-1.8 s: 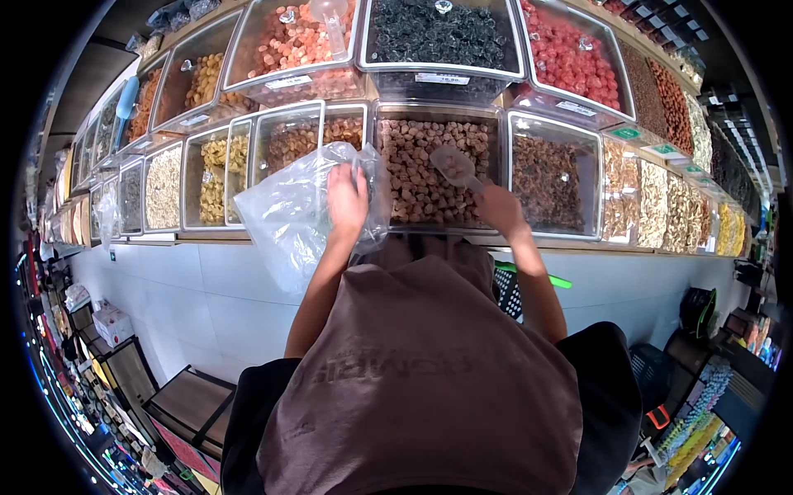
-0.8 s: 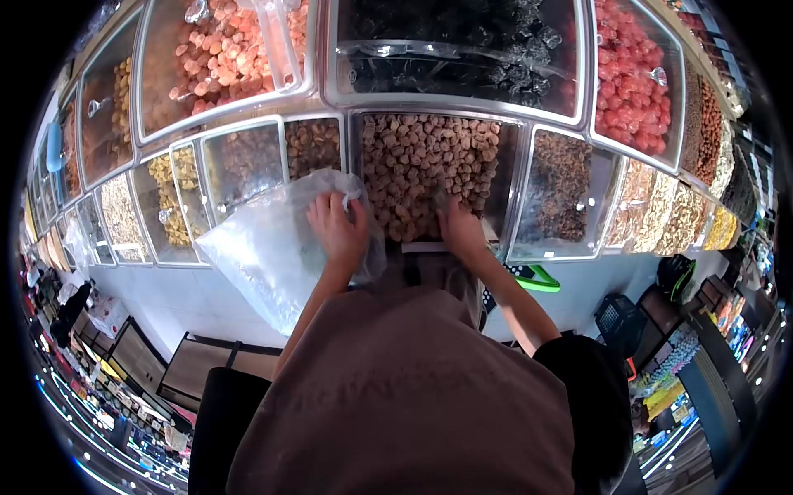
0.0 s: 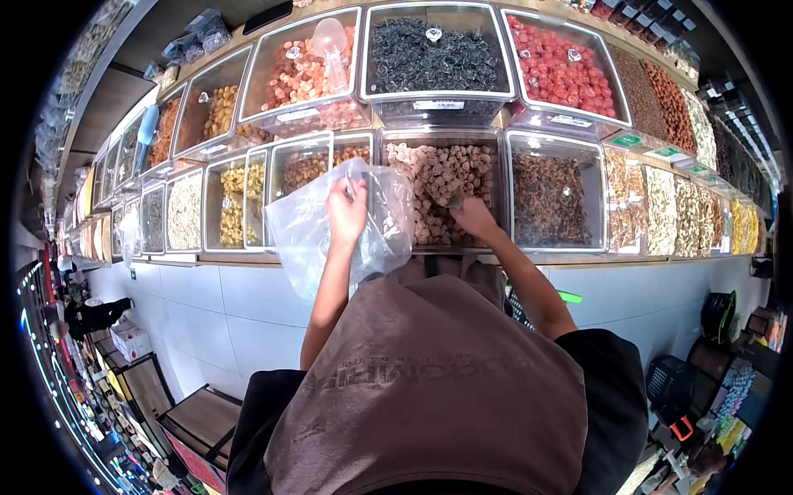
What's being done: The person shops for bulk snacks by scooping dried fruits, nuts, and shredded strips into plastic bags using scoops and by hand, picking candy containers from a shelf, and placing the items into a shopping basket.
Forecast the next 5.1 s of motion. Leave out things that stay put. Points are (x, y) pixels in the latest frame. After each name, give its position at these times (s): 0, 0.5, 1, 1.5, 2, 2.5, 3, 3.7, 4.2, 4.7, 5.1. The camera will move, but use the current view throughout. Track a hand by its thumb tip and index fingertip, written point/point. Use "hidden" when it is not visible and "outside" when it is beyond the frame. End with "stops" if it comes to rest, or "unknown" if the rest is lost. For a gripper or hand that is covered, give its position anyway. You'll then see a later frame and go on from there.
clear plastic bag for dried fruit: (328, 225) (357, 222) (318, 230) (355, 201) (346, 210) (361, 172) (370, 196) (361, 197) (348, 208) (347, 207) (348, 197)
translucent plastic scoop: (444, 187) (457, 183) (399, 198) (392, 191) (384, 182) (436, 191) (441, 195) (455, 185) (362, 213) (443, 172) (451, 209)
left hand: (360, 183)/(355, 193) (375, 175)/(369, 179) (353, 184)/(356, 187) (358, 178)/(363, 179) (298, 203)/(301, 201) (307, 164)/(309, 167) (331, 203)/(321, 202) (323, 196)/(320, 198) (314, 211)/(317, 211) (296, 210)/(300, 205) (282, 179)/(281, 176)
right hand: (453, 212)/(459, 203) (484, 213)/(487, 198) (434, 224)/(448, 207) (376, 213)/(376, 209) (434, 201)/(447, 195) (439, 209)/(448, 209) (428, 194)/(440, 199) (476, 207)/(485, 205) (406, 221)/(414, 210) (475, 198)/(483, 191) (465, 224)/(470, 217)

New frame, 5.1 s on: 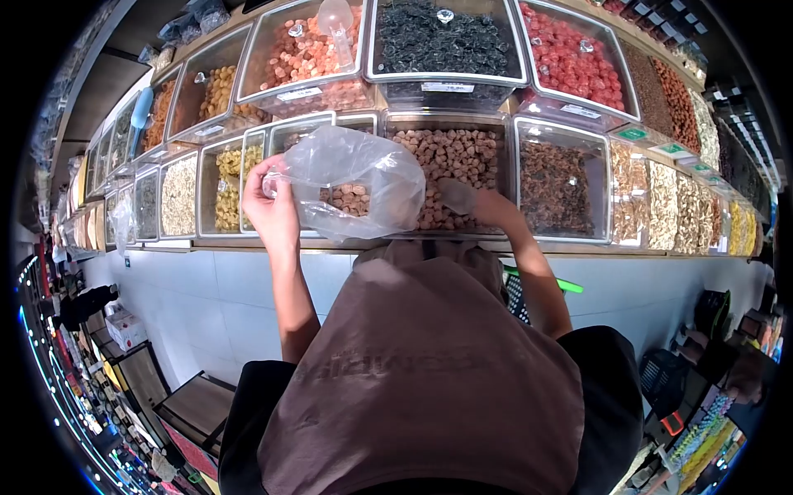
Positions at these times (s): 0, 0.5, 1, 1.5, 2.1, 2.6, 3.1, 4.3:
clear plastic bag for dried fruit: (354, 183) (365, 190) (375, 212) (378, 210) (360, 217) (356, 205) (368, 203) (346, 180)
translucent plastic scoop: (456, 196) (434, 179) (433, 163) (467, 174) (399, 178) (452, 202) (447, 196) (436, 165)
left hand: (283, 165)/(283, 161) (329, 183)/(311, 155) (330, 177)/(327, 172) (342, 150)/(340, 150) (310, 171)/(309, 170) (300, 177)/(295, 174) (336, 196)/(318, 175) (310, 182)/(305, 184)
right hand: (471, 211)/(475, 203) (438, 194)/(450, 205) (453, 190)/(461, 203) (519, 202)/(528, 207) (448, 205)/(466, 198) (450, 209)/(459, 208) (450, 209)/(461, 208) (448, 181)/(458, 201)

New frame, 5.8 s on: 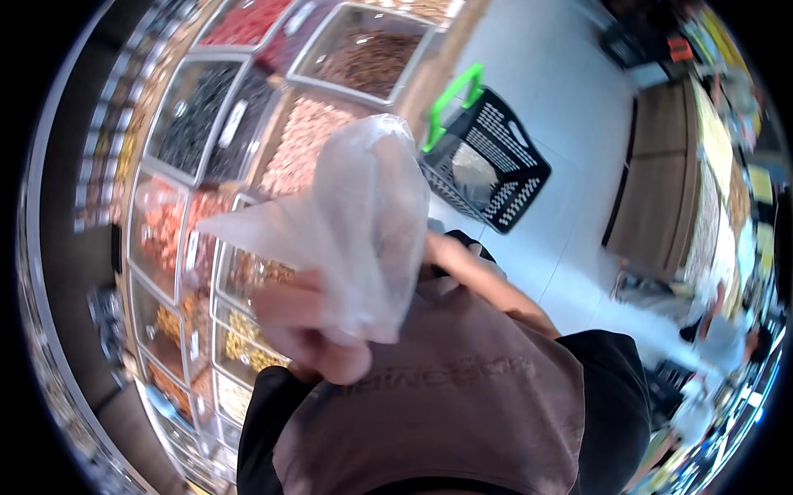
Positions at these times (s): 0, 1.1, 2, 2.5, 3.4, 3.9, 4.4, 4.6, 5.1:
clear plastic bag for dried fruit: (359, 223) (506, 202) (470, 201) (485, 175) (557, 212) stops
black shopping basket with green handle: (483, 158) (483, 158) (483, 158) (483, 158) (497, 157) (502, 182) (547, 207) (551, 204) (555, 205)
left hand: (338, 321)/(350, 293) (523, 182)/(524, 176) (474, 179)/(473, 182) (485, 181)/(482, 179) (452, 110)/(444, 104) (459, 168)/(446, 169) (519, 256)/(505, 243) (528, 257)/(511, 230) (549, 274)/(550, 244)
right hand: (377, 251)/(357, 218) (534, 188)/(532, 177) (484, 194)/(483, 192) (498, 199)/(498, 202) (511, 247)/(510, 251) (482, 225)/(488, 215) (519, 255)/(516, 241) (544, 263)/(538, 252) (560, 258)/(563, 254)

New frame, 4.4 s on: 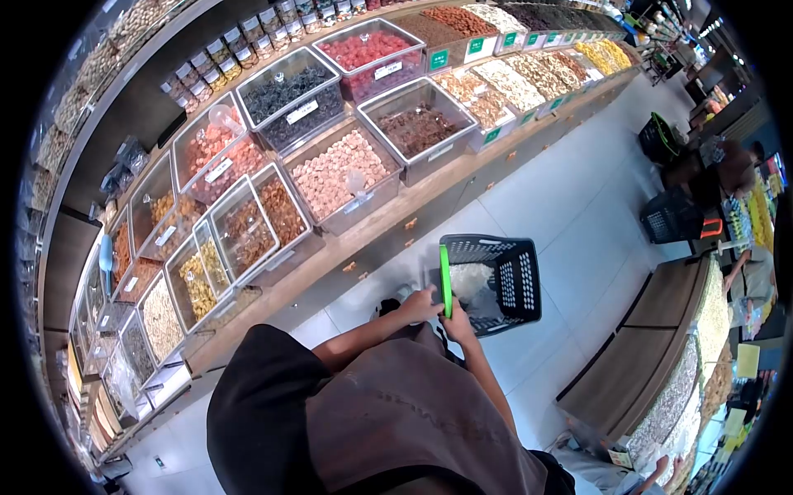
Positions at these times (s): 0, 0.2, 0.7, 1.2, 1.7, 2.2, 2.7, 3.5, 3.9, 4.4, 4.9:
black shopping basket with green handle: (489, 285) (496, 287) (498, 288) (486, 265) (495, 248) (495, 258) (491, 242) (505, 237) (501, 246) (490, 280) (465, 339)
left hand: (442, 312)/(438, 298) (448, 314)/(443, 280) (464, 347)/(477, 319) (439, 315)/(446, 288) (397, 277)/(396, 265) (363, 196)/(352, 182) (330, 183)/(332, 177) (440, 255)/(448, 231) (461, 288)/(465, 281) (463, 326)/(462, 322) (467, 395)/(466, 392)
right hand: (444, 313)/(449, 301) (465, 336)/(464, 324) (483, 340)/(489, 341) (483, 324)/(488, 324) (501, 276)/(509, 277) (494, 249)/(501, 255) (478, 241)/(488, 250) (469, 252)/(476, 257) (472, 304)/(478, 304) (483, 333)/(488, 329) (482, 396)/(489, 389)

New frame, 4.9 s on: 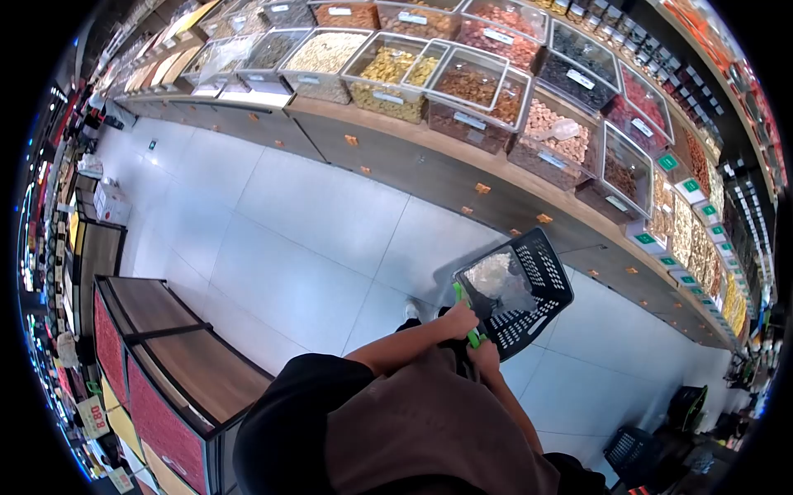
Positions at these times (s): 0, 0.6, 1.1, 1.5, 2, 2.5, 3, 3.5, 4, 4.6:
black shopping basket with green handle: (513, 292) (451, 279) (432, 266) (409, 248) (347, 216) (295, 185) (270, 162) (248, 152) (217, 156) (208, 154)
left hand: (462, 329)/(463, 326) (444, 360)/(440, 351) (465, 334)/(456, 327) (452, 303)/(446, 294) (407, 264)/(401, 262) (339, 211)/(335, 213) (301, 190)/(299, 192) (278, 175)/(275, 179) (242, 173)/(238, 179) (224, 179)/(226, 181)
right hand: (469, 344)/(477, 346) (465, 361)/(467, 355) (485, 317)/(486, 311) (470, 288)/(472, 280) (419, 238)/(420, 230) (350, 186)/(349, 175) (308, 164)/(308, 156) (280, 150)/(282, 144) (246, 151)/(246, 144) (228, 154)/(233, 151)

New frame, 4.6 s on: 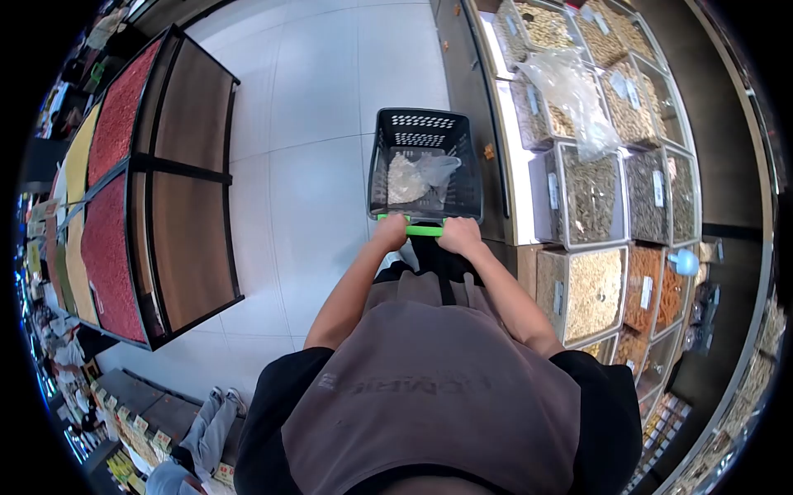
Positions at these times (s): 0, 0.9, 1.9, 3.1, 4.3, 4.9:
black shopping basket with green handle: (425, 167) (471, 79) (402, 8) outside outside outside
empty clear plastic bag: (570, 97) (570, 97) (570, 97) (570, 97) outside outside
left hand: (403, 231)/(401, 232) (433, 138)/(428, 136) (414, 65)/(412, 67) (458, 3)/(455, 6) outside outside
right hand: (442, 236)/(450, 233) (473, 131)/(474, 131) (440, 45)/(443, 31) outside outside outside/(546, 0)

